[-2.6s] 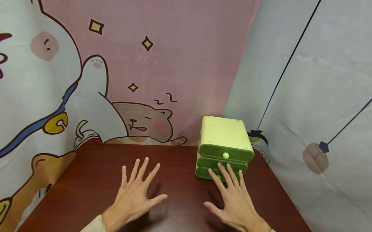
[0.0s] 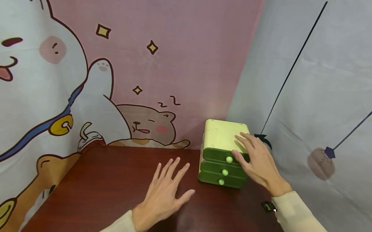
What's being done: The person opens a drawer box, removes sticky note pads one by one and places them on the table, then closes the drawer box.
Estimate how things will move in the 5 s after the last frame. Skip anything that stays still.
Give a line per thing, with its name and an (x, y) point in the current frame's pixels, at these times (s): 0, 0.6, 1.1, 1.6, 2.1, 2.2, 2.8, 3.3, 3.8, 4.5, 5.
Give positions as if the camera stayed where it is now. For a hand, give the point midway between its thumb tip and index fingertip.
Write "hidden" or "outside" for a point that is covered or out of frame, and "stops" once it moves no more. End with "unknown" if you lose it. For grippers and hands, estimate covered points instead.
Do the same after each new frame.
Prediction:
left hand: (195, 177) (199, 178) (203, 181) (208, 186) (214, 187) (215, 186) (225, 178) (231, 171) (232, 165) (233, 161) (231, 160)
right hand: (239, 145) (239, 141) (239, 138) (239, 136) stops

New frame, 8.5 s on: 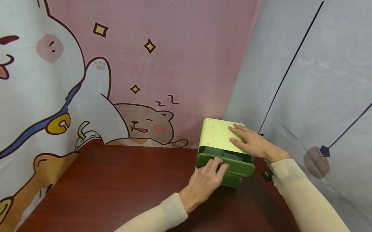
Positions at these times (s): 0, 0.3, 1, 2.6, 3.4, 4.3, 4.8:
green plastic drawer with round knob: (226, 162) (226, 163) (225, 166) (226, 173) (227, 176) stops
left hand: (227, 167) (227, 168) (227, 172) (229, 184) (229, 189) (230, 193) (230, 198)

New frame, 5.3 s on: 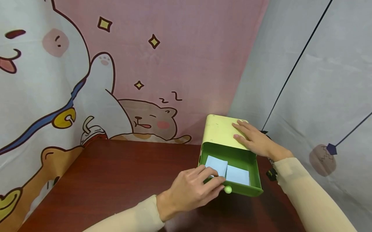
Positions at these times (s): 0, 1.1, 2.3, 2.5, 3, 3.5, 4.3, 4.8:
left hand: (227, 184) (218, 163) (225, 170) (225, 171) (226, 173) (226, 172) (226, 172) (227, 167)

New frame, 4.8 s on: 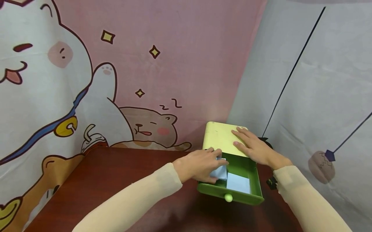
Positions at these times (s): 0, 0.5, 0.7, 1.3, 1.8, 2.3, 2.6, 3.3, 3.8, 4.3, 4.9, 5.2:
light blue sticky note pad: (217, 169) (216, 165) (216, 164) (206, 157) (191, 153) (179, 153) (174, 155) (173, 160) (172, 162) stops
left hand: (227, 173) (226, 168) (226, 166) (216, 157) (201, 153) (188, 154) (183, 155) (181, 161) (180, 164) stops

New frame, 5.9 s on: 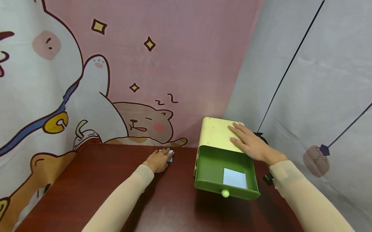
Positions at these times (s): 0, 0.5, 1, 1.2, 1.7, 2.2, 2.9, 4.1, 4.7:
left hand: (175, 159) (172, 158) (172, 153) (175, 150) (180, 148) (191, 146) (209, 154) (234, 173) (239, 181)

